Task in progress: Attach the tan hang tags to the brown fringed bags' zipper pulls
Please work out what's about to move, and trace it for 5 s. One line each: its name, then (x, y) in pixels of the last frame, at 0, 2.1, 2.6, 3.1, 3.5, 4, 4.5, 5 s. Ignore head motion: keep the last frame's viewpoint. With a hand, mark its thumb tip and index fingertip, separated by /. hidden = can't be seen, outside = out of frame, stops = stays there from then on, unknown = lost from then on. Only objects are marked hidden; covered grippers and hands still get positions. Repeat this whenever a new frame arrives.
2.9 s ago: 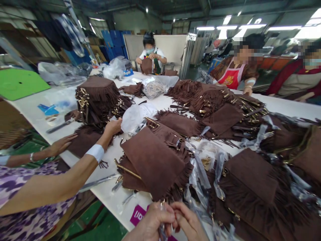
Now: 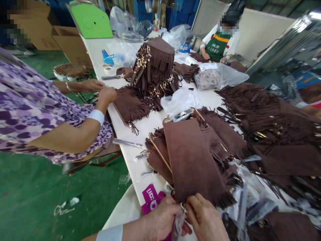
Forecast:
brown fringed suede bag: (193, 163) (189, 145) (180, 161) (181, 163) (178, 157) (178, 157) (183, 157) (184, 159)

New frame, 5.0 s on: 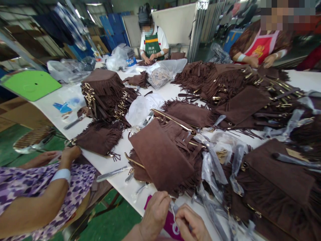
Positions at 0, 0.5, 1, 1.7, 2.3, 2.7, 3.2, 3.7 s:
tan hang tag with string: hidden hidden hidden hidden hidden hidden (181, 231) (177, 218)
left hand: (168, 202)/(173, 201) (169, 203)/(174, 201) (168, 204)/(173, 199) (163, 205)/(167, 208) (171, 208)/(173, 208) (172, 208)/(171, 211) (165, 207)/(160, 208) (163, 222)/(161, 224)
right hand: (178, 219)/(178, 227) (178, 218)/(178, 228) (178, 219)/(179, 229) (178, 202)/(172, 195) (172, 202)/(175, 209) (173, 202)/(176, 208) (181, 213)/(179, 214) (171, 207)/(175, 206)

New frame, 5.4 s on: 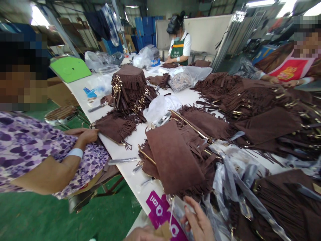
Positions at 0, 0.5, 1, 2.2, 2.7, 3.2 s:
brown fringed suede bag: (176, 157) (174, 160) (191, 140) outside stops
brown fringed suede bag: (195, 141) (195, 141) hidden (197, 133) (188, 142) (181, 149)

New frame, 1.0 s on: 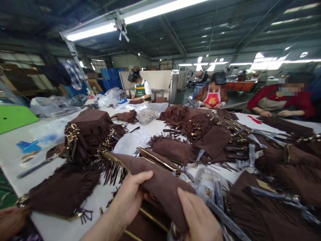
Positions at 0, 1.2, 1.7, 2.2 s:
brown fringed suede bag: (155, 184) outside stops
brown fringed suede bag: hidden (165, 169) (160, 181) (155, 193)
left hand: (154, 173)/(152, 169) (153, 167)/(159, 161) outside/(154, 225) outside
right hand: (191, 204)/(180, 182) (204, 210)/(198, 197) unknown

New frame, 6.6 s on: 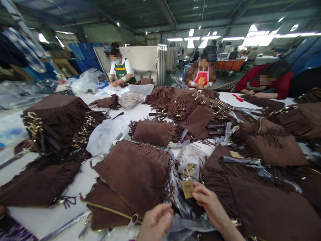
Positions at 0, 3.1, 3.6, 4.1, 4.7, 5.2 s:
brown fringed suede bag: (133, 176) (138, 173) (138, 174) (140, 171) stops
tan hang tag with string: (188, 189) outside outside outside hidden hidden
left hand: (174, 208)/(176, 207) outside outside (147, 229)/(151, 218) (146, 221)/(149, 218) (145, 222)/(149, 220)

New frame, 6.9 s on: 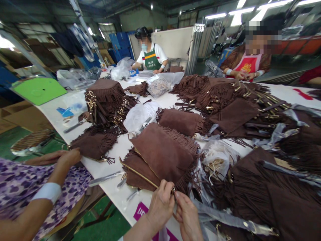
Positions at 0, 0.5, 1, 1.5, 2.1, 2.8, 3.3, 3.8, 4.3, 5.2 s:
tan hang tag with string: hidden (177, 219) (170, 213) hidden hidden hidden hidden hidden (175, 233) (164, 208)
left hand: (169, 194)/(174, 188) (168, 188)/(171, 194) (161, 189)/(163, 196) (158, 188)/(161, 193) (156, 208)/(158, 214) (166, 200)/(165, 211) (163, 197)/(163, 203) (162, 195)/(162, 202) (167, 201)/(163, 204) (164, 229)/(166, 233)
right hand: (177, 192)/(175, 194) (179, 194)/(176, 196) (176, 206)/(172, 203) (169, 197)/(166, 203) (165, 200)/(168, 206) (168, 201)/(168, 206) (167, 204)/(168, 210) (168, 200)/(171, 196) (170, 211)/(171, 214) (167, 199)/(168, 200)

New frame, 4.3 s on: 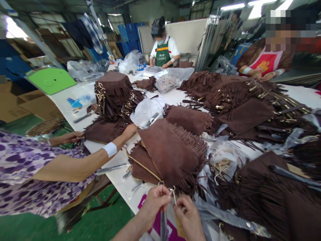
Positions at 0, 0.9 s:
tan hang tag with string: (180, 226) (169, 202)
left hand: (173, 195)/(169, 198) (170, 222)/(170, 225)
right hand: (174, 205)/(175, 209) (173, 194)/(174, 195)

